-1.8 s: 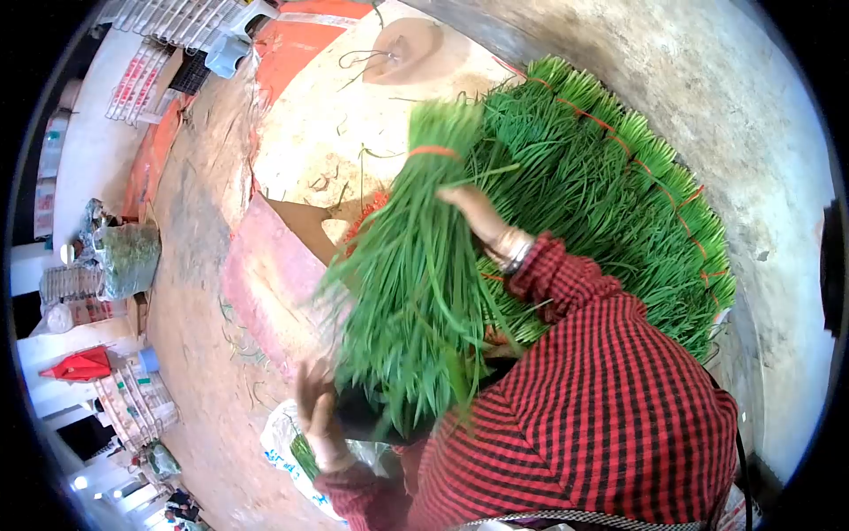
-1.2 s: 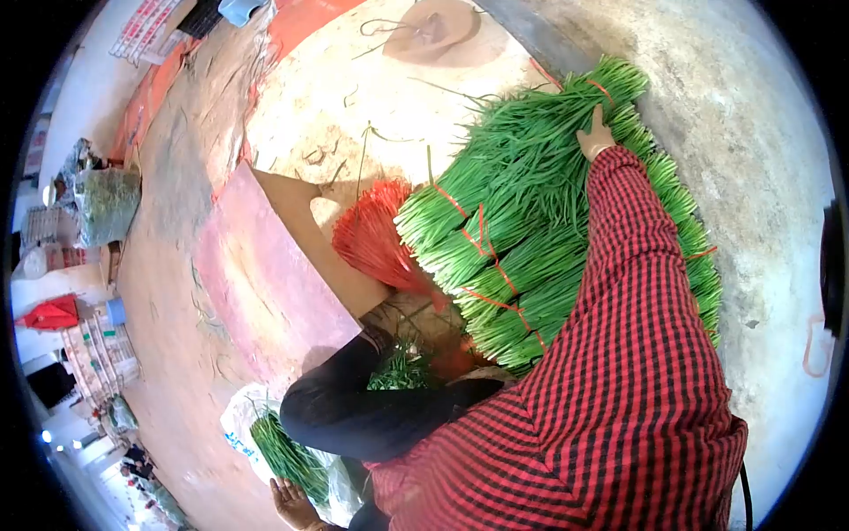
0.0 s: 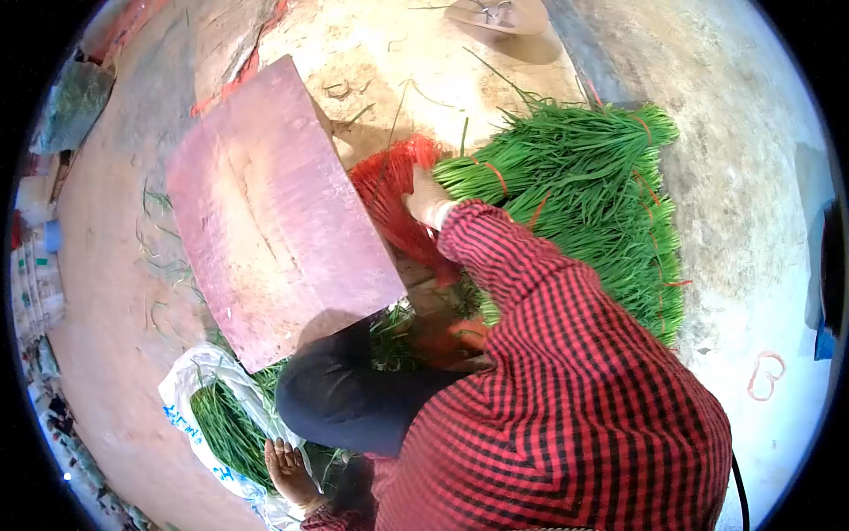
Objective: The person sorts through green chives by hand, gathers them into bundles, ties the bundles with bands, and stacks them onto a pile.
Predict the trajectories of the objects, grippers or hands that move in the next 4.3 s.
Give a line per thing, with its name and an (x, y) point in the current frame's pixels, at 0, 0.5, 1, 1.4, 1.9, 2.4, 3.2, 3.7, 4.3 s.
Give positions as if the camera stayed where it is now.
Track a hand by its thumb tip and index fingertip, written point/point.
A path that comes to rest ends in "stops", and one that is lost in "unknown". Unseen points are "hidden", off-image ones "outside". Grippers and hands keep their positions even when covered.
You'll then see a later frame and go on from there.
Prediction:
red tying string: hidden hidden hidden (423, 267) (399, 266) (243, 242) (234, 260) stops
white plastic bag of chives with blue print: (232, 427) (232, 427) (232, 427) (232, 427) (232, 427) (232, 427) (228, 448) (229, 423) (223, 423)
left hand: (267, 456)/(267, 439) (214, 392)/(212, 373) (428, 280)/(430, 249) (430, 285)/(424, 274) (350, 324)/(354, 307) (245, 335)/(239, 331) (186, 463)/(185, 464) (216, 414)/(192, 416) (221, 420)/(207, 418)
right hand: (407, 191)/(416, 170) (395, 209)/(403, 200) (413, 248)/(411, 237) (425, 272)/(412, 261) (383, 231)/(371, 233) (427, 238)/(418, 235) (179, 421)/(173, 400) (174, 413)/(174, 404) (174, 404)/(178, 404)

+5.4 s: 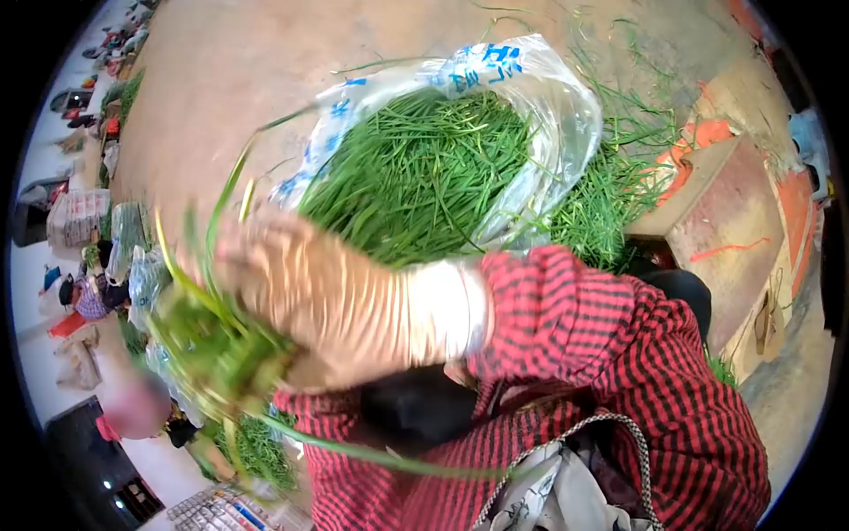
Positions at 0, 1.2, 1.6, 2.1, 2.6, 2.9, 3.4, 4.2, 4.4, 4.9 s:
loose bunch of green chives: (232, 352) (628, 317) (636, 310) (639, 318) (579, 340) (564, 407) (500, 438) (481, 434) (480, 430) (480, 423)
left hand: (256, 281)/(263, 254) (631, 314)/(656, 309) (663, 390)/(671, 351) (598, 341)/(633, 338) (595, 382)/(602, 360) (542, 463)/(553, 417) (485, 503)/(493, 473) (483, 497)/(490, 463) (486, 491)/(489, 455) (483, 483)/(479, 457)
right hand: (294, 369)/(220, 260) (596, 320)/(640, 270) (658, 328)/(661, 282) (648, 349)/(657, 315) (623, 378)/(610, 364) (695, 346)/(644, 307) (567, 320)/(554, 303) (577, 400)/(584, 351) (536, 411)/(553, 373) (581, 367)/(572, 360)

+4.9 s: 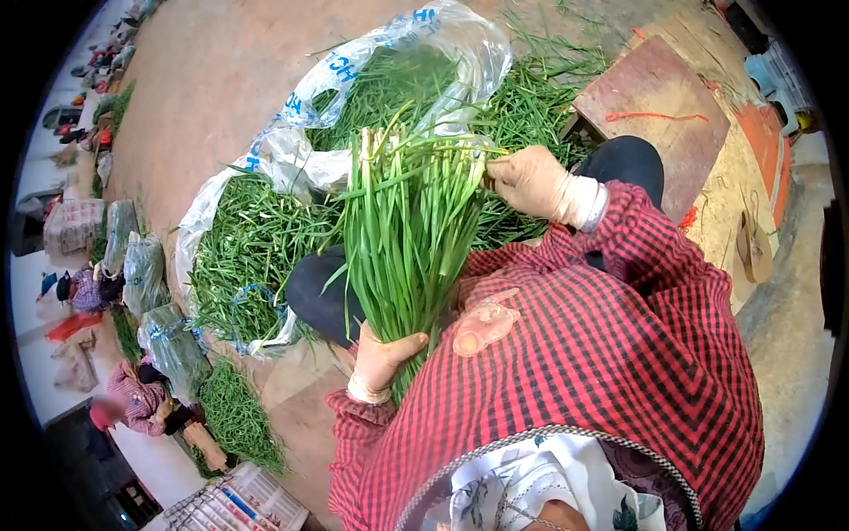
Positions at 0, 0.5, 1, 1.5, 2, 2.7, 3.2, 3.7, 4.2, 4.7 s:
loose bunch of green chives: (407, 252) (412, 256) (416, 263) (435, 264) (434, 255) (444, 261) (438, 250) (439, 254) (429, 255) (420, 255)
left hand: (423, 338)/(415, 304) (427, 340)/(425, 307) (417, 352)/(415, 320) (433, 351)/(434, 319) (433, 344)/(431, 313) (443, 339)/(439, 308) (439, 336)/(438, 309) (435, 346)/(433, 318) (429, 346)/(427, 321) (424, 347)/(419, 320)
right hand: (496, 179)/(486, 177) (466, 237)/(435, 199) (520, 111)/(518, 97) (468, 165)/(455, 149) (483, 171)/(481, 114) (463, 175)/(463, 162) (476, 206)/(470, 164) (493, 182)/(484, 162) (515, 152)/(522, 152) (518, 154)/(513, 146)

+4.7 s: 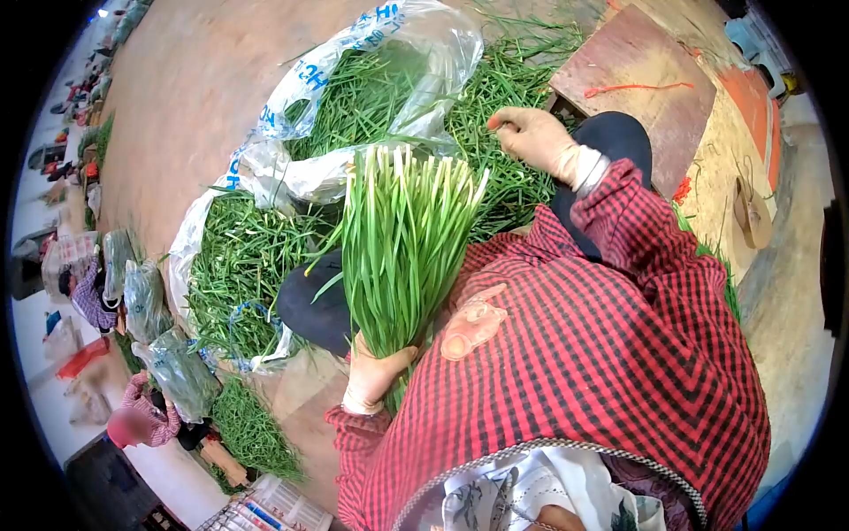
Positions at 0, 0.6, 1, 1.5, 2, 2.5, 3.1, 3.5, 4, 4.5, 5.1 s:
loose bunch of green chives: (401, 259) (399, 270) (413, 281) (401, 263) (400, 271) (410, 291) (419, 285) (381, 254) (386, 255) (408, 252) (416, 257)
left hand: (414, 350)/(406, 324) (385, 346)/(365, 292) (386, 348)/(381, 291) (377, 341)/(363, 286) (359, 344)/(357, 289) (363, 348)/(370, 297) (365, 343)/(377, 297) (365, 334)/(340, 293) (401, 344)/(386, 311) (412, 346)/(401, 314) (415, 347)/(404, 312)
right hand: (491, 144)/(485, 135) (432, 205)/(418, 132) (377, 209)/(370, 200) (458, 201)/(462, 170) (494, 144)/(496, 126) (412, 250)/(407, 244) (421, 230)/(434, 215) (489, 136)/(482, 129) (433, 123)/(430, 102) (412, 138)/(413, 136) (441, 77)/(433, 61)

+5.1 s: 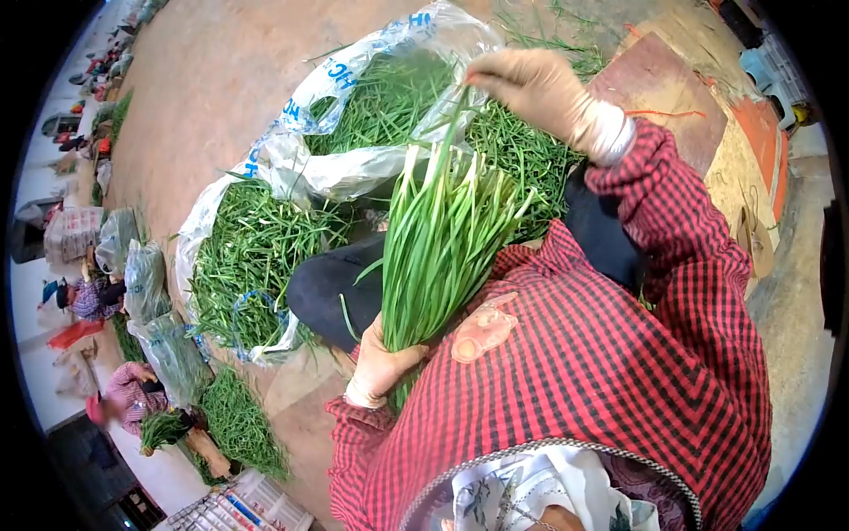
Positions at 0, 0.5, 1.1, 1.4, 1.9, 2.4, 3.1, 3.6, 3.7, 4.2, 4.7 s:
loose bunch of green chives: (435, 259) (433, 257) (365, 239) (368, 248) (360, 221) (506, 99) (495, 143) (487, 158) (485, 160) (438, 213) (438, 238)
left hand: (426, 347)/(418, 312) (427, 338)/(420, 305) (388, 334)/(375, 295) (383, 349)/(376, 314) (392, 290)/(362, 252) (540, 220)/(498, 137) (380, 109)/(360, 71) (341, 119)/(345, 112) (274, 128)/(283, 117) (323, 190)/(332, 126) (358, 182)/(370, 113)
right hand: (479, 85)/(472, 69) (463, 194)/(457, 175) (495, 156)/(487, 95) (485, 134)/(476, 125) (448, 231)/(423, 156) (508, 119)/(480, 98) (527, 189)/(497, 172) (521, 196)/(492, 174) (524, 195)/(496, 169) (473, 242)/(442, 218) (436, 220)/(413, 206)

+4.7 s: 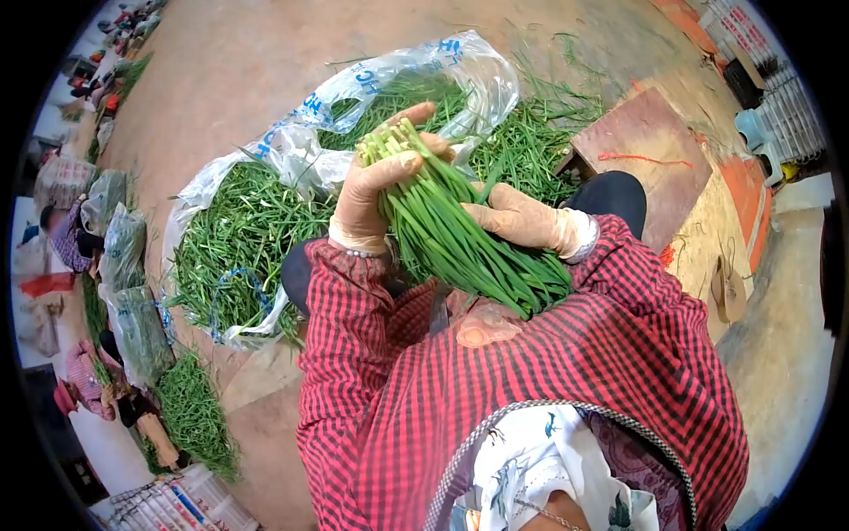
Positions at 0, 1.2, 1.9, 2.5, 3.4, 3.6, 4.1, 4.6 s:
loose bunch of green chives: (458, 226) (379, 184) (339, 196) (343, 213) (384, 191) (397, 181) (419, 173) (418, 181)
left hand: (405, 155)/(417, 106) (246, 140)/(253, 133) (190, 213)/(187, 200) (198, 217)/(193, 197) (253, 157)/(248, 139) (264, 142)/(265, 119) (298, 122)/(290, 99) (322, 120)/(307, 91)
right hand: (459, 208)/(433, 199) (447, 153)/(437, 131) (518, 227)/(506, 212) (471, 191)/(453, 187) (452, 166)/(461, 154) (454, 166)/(460, 148) (474, 159)/(487, 162) (451, 167)/(448, 151)

